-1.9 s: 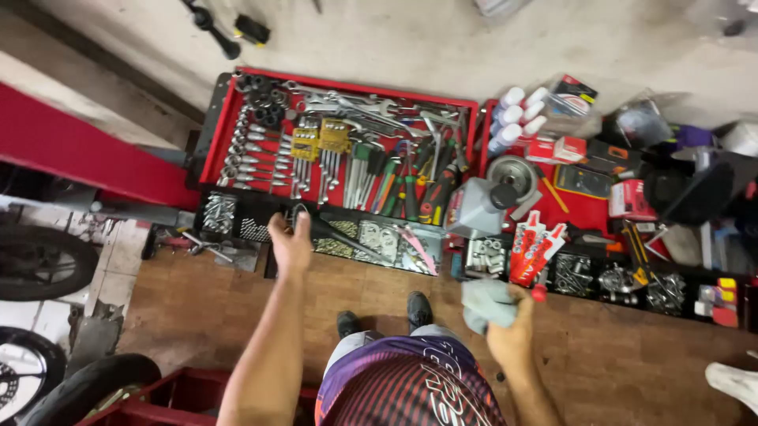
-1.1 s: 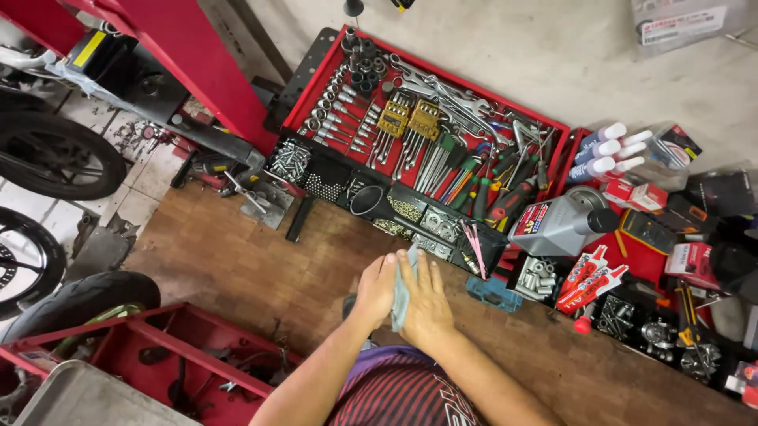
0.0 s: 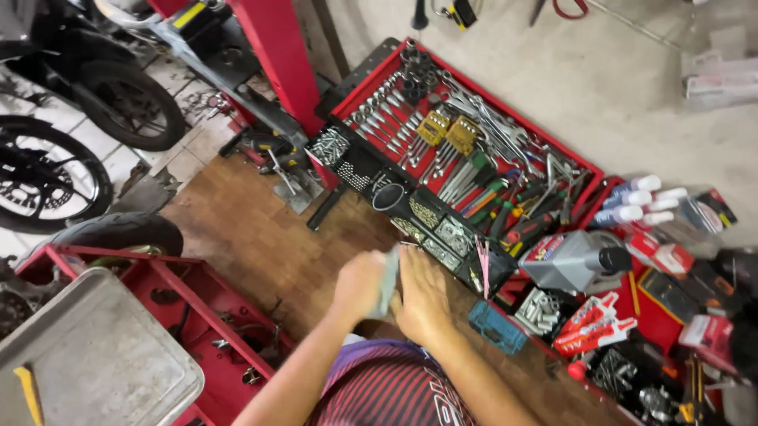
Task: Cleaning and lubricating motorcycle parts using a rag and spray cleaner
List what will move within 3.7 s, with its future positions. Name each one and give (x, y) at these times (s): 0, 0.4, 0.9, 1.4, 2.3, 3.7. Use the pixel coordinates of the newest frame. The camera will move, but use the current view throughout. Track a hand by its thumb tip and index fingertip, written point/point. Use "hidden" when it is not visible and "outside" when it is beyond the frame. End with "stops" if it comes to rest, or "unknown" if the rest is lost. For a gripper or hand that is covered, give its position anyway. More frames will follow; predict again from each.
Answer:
light blue-grey rag: (388, 282) (384, 289) (408, 258) (400, 239) (323, 297) (311, 331)
left hand: (386, 270)/(380, 269) (397, 272)/(385, 278) (415, 267)/(420, 271) (385, 232)/(382, 255) (307, 300)/(316, 310) (302, 335)/(310, 342)
right hand: (395, 298)/(404, 251) (387, 319)/(385, 293) (410, 268)/(417, 257) (390, 291)/(384, 247) (436, 295)/(450, 308) (457, 219)/(470, 217)

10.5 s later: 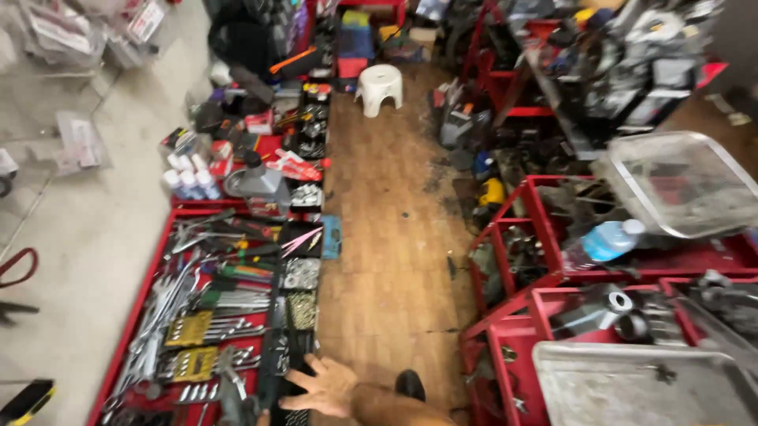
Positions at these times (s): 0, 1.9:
black long-spout funnel: (275, 381) outside
right hand: (308, 400)/(282, 400) outside

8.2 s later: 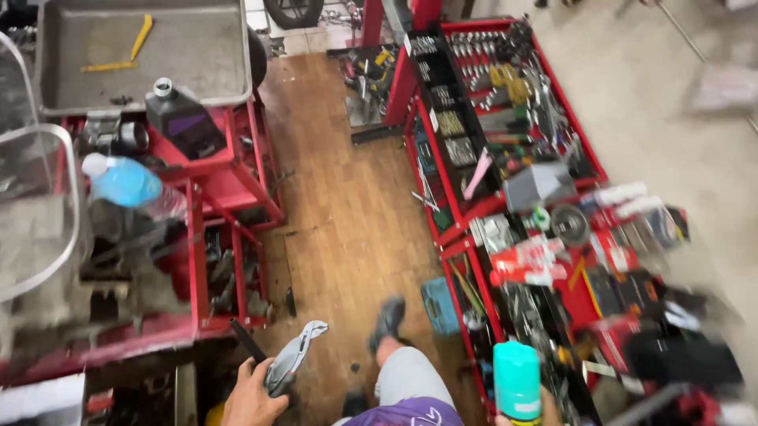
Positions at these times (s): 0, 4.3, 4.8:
light blue-grey rag: (285, 364) outside outside
black long-spout funnel: (250, 344) hidden outside
metal locking pliers: (306, 341) hidden outside
grey motor oil bottle: (539, 187) hidden outside
left hand: (285, 400)/(275, 361) outside outside

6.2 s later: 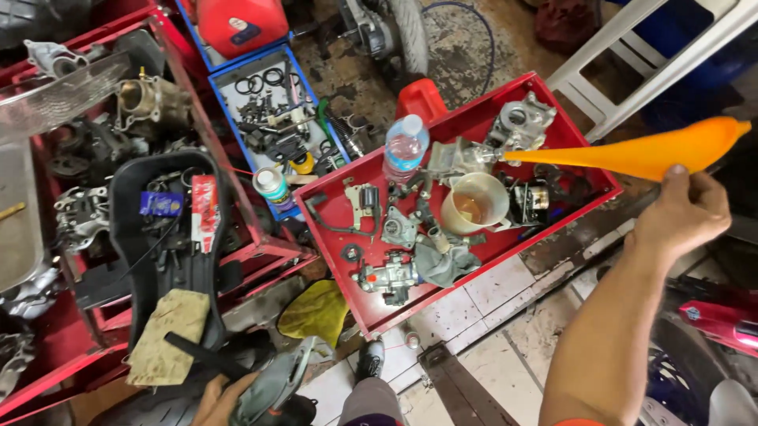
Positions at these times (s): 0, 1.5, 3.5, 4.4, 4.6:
light blue-grey rag: (272, 385) (259, 376) outside outside outside
black long-spout funnel: (219, 362) (211, 352) outside outside outside
metal locking pliers: (303, 359) (289, 359) outside outside outside
orange funnel: (663, 153) (613, 218) hidden hidden hidden
translucent measuring cup: (475, 204) (489, 280) (277, 242) outside outside
left hand: (267, 420)/(258, 371) (224, 397)/(251, 365) outside outside outside
right hand: (679, 169)/(681, 172) (519, 322)/(518, 312) (323, 278)/(312, 252) outside outside

